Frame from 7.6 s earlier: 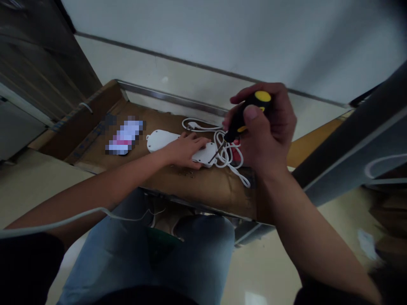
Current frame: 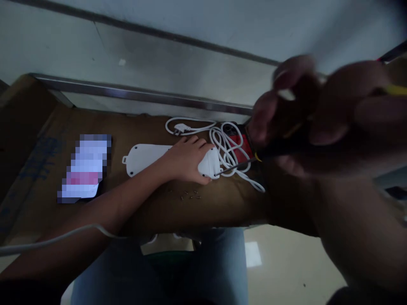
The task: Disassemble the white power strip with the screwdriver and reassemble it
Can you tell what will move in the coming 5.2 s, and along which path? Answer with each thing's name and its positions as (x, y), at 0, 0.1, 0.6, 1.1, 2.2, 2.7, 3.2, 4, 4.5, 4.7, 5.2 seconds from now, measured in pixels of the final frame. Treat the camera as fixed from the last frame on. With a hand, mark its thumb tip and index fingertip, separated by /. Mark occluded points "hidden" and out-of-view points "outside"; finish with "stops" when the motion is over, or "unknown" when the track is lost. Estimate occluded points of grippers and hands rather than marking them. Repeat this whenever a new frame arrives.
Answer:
black and yellow screwdriver: (280, 147) (276, 143) (272, 146) (272, 130) (276, 115) (274, 131) (261, 130) (251, 126) (242, 122) (238, 121) (255, 114)
left hand: (208, 180)/(213, 149) (209, 180)/(214, 149) (202, 178)/(210, 146) (197, 175)/(205, 142) stops

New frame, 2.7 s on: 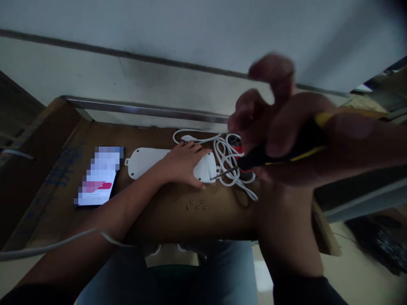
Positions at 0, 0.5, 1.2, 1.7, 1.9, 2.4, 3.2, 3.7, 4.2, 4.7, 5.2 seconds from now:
black and yellow screwdriver: (270, 152) (261, 149) (252, 147) (243, 145) (240, 145) (255, 134) (282, 131) (307, 123) (302, 119) (301, 120) (294, 134)

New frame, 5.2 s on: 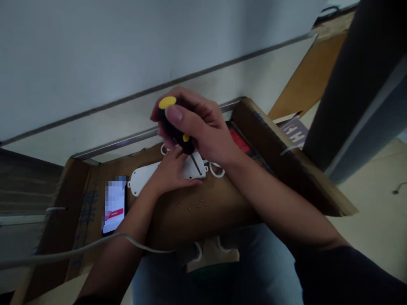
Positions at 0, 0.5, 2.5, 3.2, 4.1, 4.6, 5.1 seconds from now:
black and yellow screwdriver: (182, 138) (190, 125) (213, 111) (185, 145) (230, 110) stops
left hand: (203, 184)/(196, 152) (203, 182)/(200, 153) (203, 184)/(197, 150) (201, 182)/(197, 157) (194, 178)/(198, 155) stops
right hand: (165, 109)/(164, 119) (156, 106)/(163, 106) (200, 64)/(209, 68) (156, 117)/(176, 126) (237, 56)/(241, 72) (248, 61)/(250, 75) (243, 69)/(247, 81)

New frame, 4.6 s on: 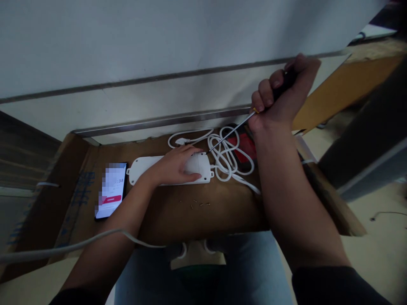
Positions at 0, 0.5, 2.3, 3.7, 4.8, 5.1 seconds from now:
black and yellow screwdriver: (258, 108) (255, 109) (210, 99) (207, 107) (209, 102) (215, 98)
left hand: (200, 177)/(205, 153) (200, 177)/(205, 154) (205, 175)/(203, 153) (208, 169)/(202, 152) stops
right hand: (297, 58)/(288, 75) (286, 66)/(283, 82) (227, 36)/(202, 41) (195, 64)/(217, 62) (210, 59)/(217, 57) (238, 39)/(212, 50)

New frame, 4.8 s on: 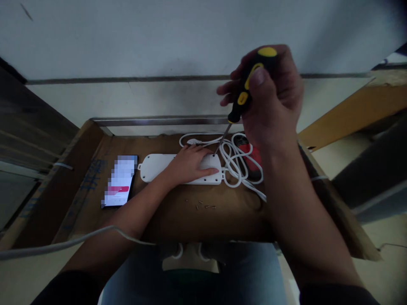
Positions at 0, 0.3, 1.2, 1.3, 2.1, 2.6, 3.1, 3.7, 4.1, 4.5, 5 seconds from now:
right hand: (254, 62)/(256, 61) (284, 47)/(252, 55) (285, 50)/(256, 61) (261, 65)/(266, 69) (290, 49)/(255, 53) (280, 56)/(252, 55) (279, 50)/(260, 57) (272, 57)/(249, 60) (235, 79)/(269, 77) (262, 54)/(264, 57) (271, 57)/(251, 55)

